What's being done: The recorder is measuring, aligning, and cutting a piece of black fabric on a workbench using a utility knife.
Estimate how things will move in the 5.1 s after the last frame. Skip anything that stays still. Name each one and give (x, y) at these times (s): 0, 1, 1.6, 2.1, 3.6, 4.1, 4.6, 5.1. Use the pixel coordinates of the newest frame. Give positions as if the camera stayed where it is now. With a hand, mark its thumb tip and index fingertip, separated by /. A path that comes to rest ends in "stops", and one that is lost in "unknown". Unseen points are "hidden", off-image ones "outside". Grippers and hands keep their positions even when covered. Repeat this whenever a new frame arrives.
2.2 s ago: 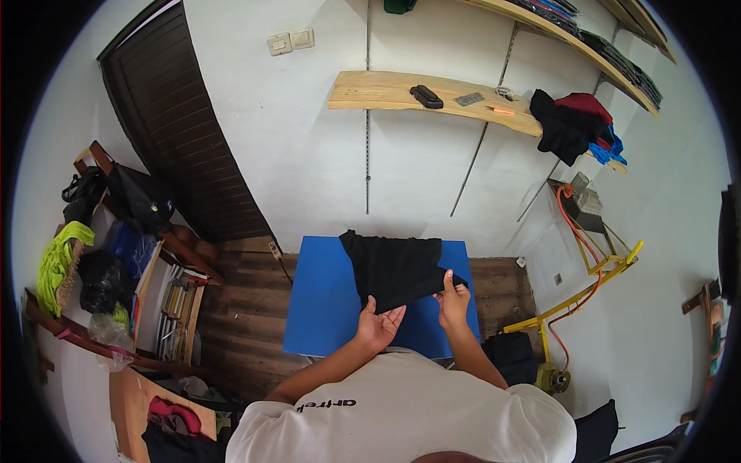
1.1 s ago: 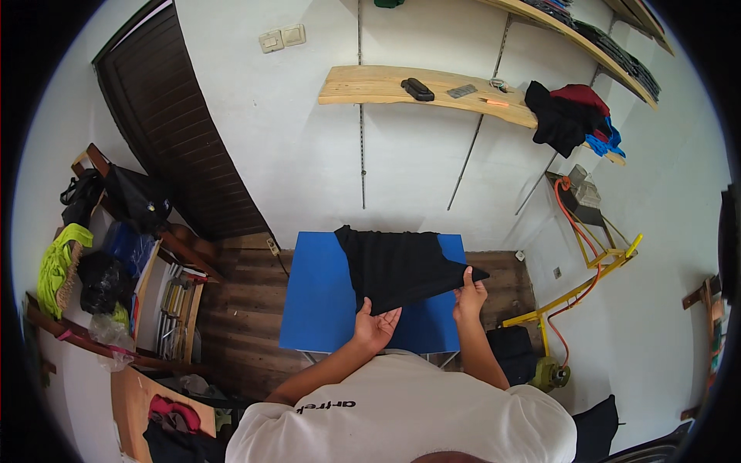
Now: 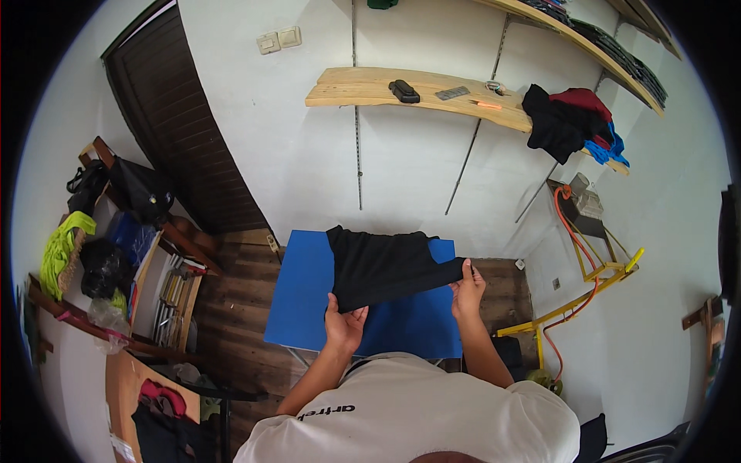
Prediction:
black fabric garment: (383, 266) (349, 256) (342, 259) (353, 260) (336, 255) (336, 260) (336, 264) (337, 266)
orange thread snips: (486, 105) (486, 105) (486, 105) (486, 105) (369, 286) (372, 294) (372, 299) (380, 300)
left hand: (329, 293)/(348, 289) (276, 258)/(305, 255) (305, 275)/(352, 284) (319, 269)/(344, 267) (339, 280)/(346, 273) (348, 292)/(352, 284) (356, 301)/(359, 296) (356, 303)/(358, 301)
right hand: (469, 260)/(460, 270) (464, 248)/(453, 248) (417, 251)/(409, 254) (423, 268)/(429, 274) (360, 291)/(368, 280) (366, 299)/(373, 289) (365, 304)/(375, 295) (373, 303)/(380, 298)

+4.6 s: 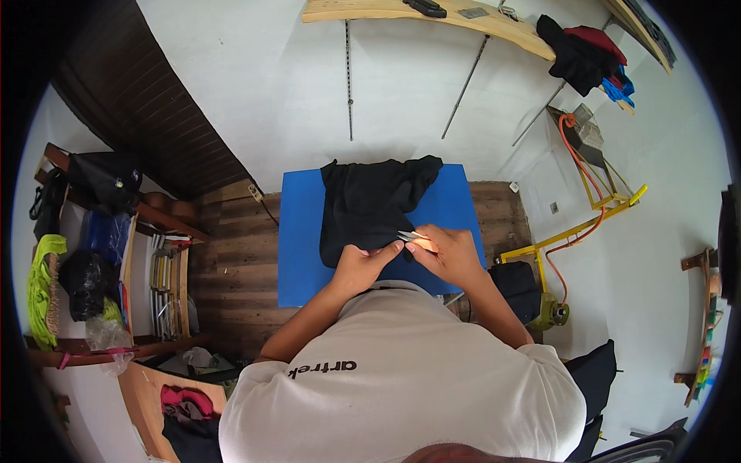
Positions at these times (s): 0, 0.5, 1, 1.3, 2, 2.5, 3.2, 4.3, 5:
orange thread snips: (418, 240) (428, 241) (503, 217) (443, 243) (458, 255) (429, 249) (444, 241) (446, 235) (449, 228)
left hand: (398, 244)/(400, 239) (400, 247)/(399, 244) (393, 246)/(394, 243) (381, 240)/(391, 237) (370, 232)/(379, 221) (361, 232)/(382, 226) (371, 239)/(390, 245) (397, 260)/(397, 249) (394, 255)/(396, 247)
right hand: (410, 247)/(418, 234) (419, 244)/(426, 237) (520, 205)/(503, 208) (413, 249)/(436, 243) (442, 235)/(453, 245) (408, 252)/(417, 245) (411, 242)/(433, 238) (413, 244)/(438, 237) (419, 233)/(440, 233)

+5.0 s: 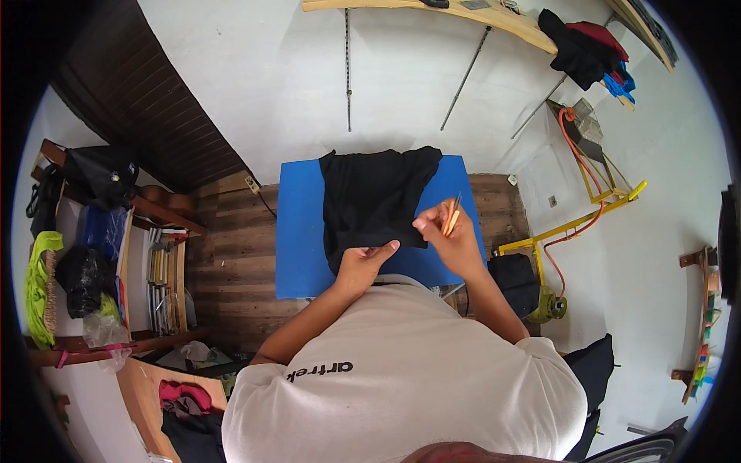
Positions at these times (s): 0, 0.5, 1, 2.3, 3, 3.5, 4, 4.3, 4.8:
black fabric garment: (370, 200) (368, 201) (369, 202) (372, 205) (372, 210) (364, 216) (363, 211) stops
orange thread snips: (453, 216) (417, 241) (417, 242) (489, 215) (425, 234) (419, 228) (426, 247) (508, 193) (416, 247)
left hand: (395, 244)/(396, 237) (391, 245)/(392, 241) (394, 251)/(396, 241) (402, 254)/(406, 255) (403, 276)/(402, 263) (401, 278)/(401, 264) (396, 266)/(383, 281) (389, 274)/(379, 285) (389, 262)/(392, 266)
right hand: (421, 222)/(442, 222) (410, 247)/(420, 234) (409, 249)/(418, 239) (464, 209)/(464, 208) (405, 239)/(407, 230) (407, 227)/(408, 226) (410, 243)/(415, 232) (477, 183)/(472, 187) (409, 255)/(414, 238)

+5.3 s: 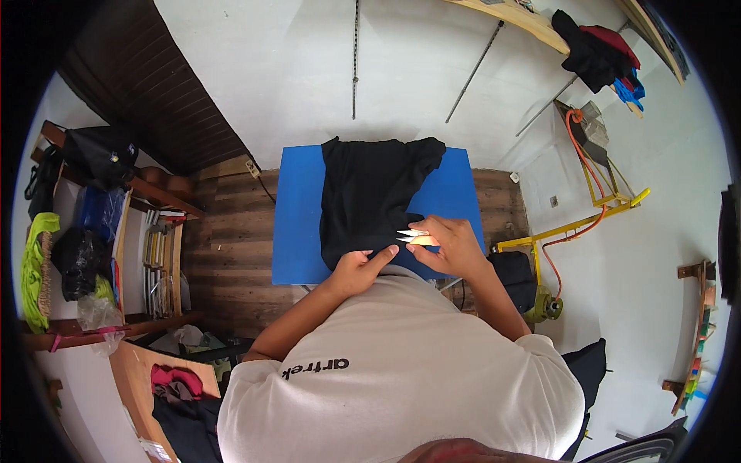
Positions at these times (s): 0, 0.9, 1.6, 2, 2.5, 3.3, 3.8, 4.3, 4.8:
black fabric garment: (369, 197) (368, 196) (369, 203) (378, 201) (393, 204) (411, 208) (428, 189) (419, 177) (417, 179)
orange thread snips: (418, 237) (509, 191) (469, 187) (441, 216) (446, 209) (455, 216) (502, 197) (491, 189) (496, 195)
left hand: (391, 251)/(391, 260) (391, 253)/(390, 260) (404, 275)/(401, 266) (417, 276)/(399, 280) (437, 279)/(419, 290) (453, 276)/(452, 279) (440, 245)/(439, 227) (412, 215)/(409, 196) (426, 221)/(420, 201)
right hand: (413, 245)/(417, 231) (520, 175)/(508, 175) (438, 191)/(458, 188) (416, 231)/(441, 205) (431, 219)/(448, 213) (444, 226)/(453, 219) (471, 206)/(488, 199) (456, 194)/(478, 187) (460, 198)/(485, 193)

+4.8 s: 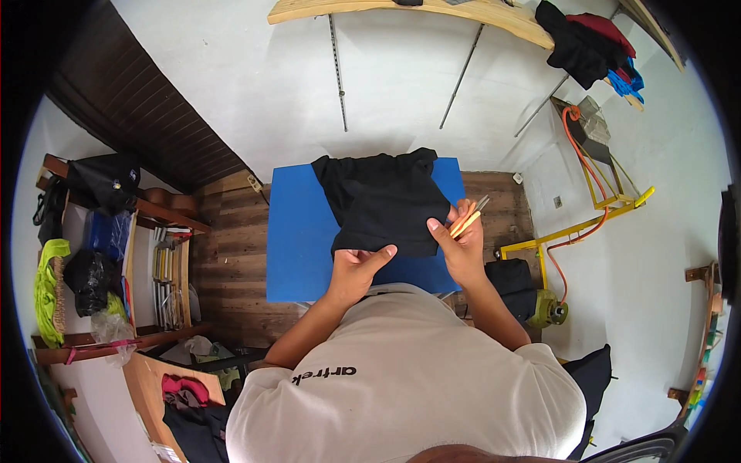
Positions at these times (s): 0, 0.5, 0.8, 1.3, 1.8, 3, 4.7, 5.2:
black fabric garment: (383, 206) (385, 211) (381, 213) (385, 211) (383, 207) (373, 194) (360, 192) (300, 182)
orange thread snips: (468, 218) (484, 225) (439, 259) (443, 263) (440, 258) (441, 224) (516, 200) (523, 180)
left hand: (393, 249)/(388, 228) (401, 255)/(399, 240) (407, 259)/(402, 254) (416, 264)/(413, 256) (418, 263)/(416, 259) (384, 234)/(383, 237) (223, 226)/(231, 216) (154, 225)/(151, 203)
right hand: (429, 222)/(456, 216) (458, 221)/(475, 222) (430, 268)/(440, 252) (429, 271)/(438, 257) (428, 268)/(439, 257) (403, 234)/(429, 224) (482, 186)/(499, 199) (503, 158)/(500, 147)

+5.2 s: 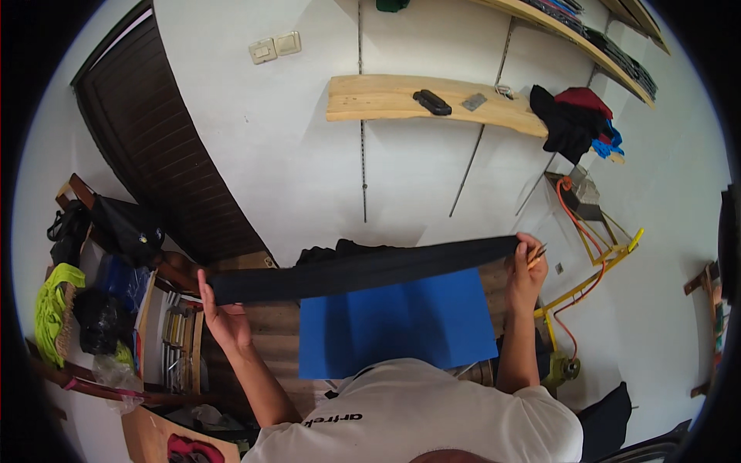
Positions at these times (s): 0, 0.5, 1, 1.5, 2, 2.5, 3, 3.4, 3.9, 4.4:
black fabric garment: (362, 270) (329, 279) (377, 274) (405, 287) (410, 291) (390, 305) (411, 301) (409, 301) (408, 303) (398, 308)
orange thread snips: (536, 257) (509, 266) (563, 262) (567, 254) (569, 256) (523, 278) (527, 269) (519, 104) (513, 116) (513, 116)
left hand: (206, 291)/(201, 268) (180, 287)/(179, 264) (232, 293)/(227, 252) (291, 275)/(297, 285) (263, 265)/(272, 281) (219, 290)/(227, 292) (316, 341)/(325, 328) (400, 350)/(418, 334) (383, 338)/(379, 334) (419, 346)/(409, 333)
right hand: (519, 242)/(516, 234) (491, 254)/(488, 239) (545, 254)/(555, 241) (561, 242)/(559, 256) (558, 244)/(558, 260) (502, 268)/(518, 288) (515, 265)/(526, 265) (519, 111)/(519, 105) (476, 163)/(475, 143) (440, 335)/(446, 326)

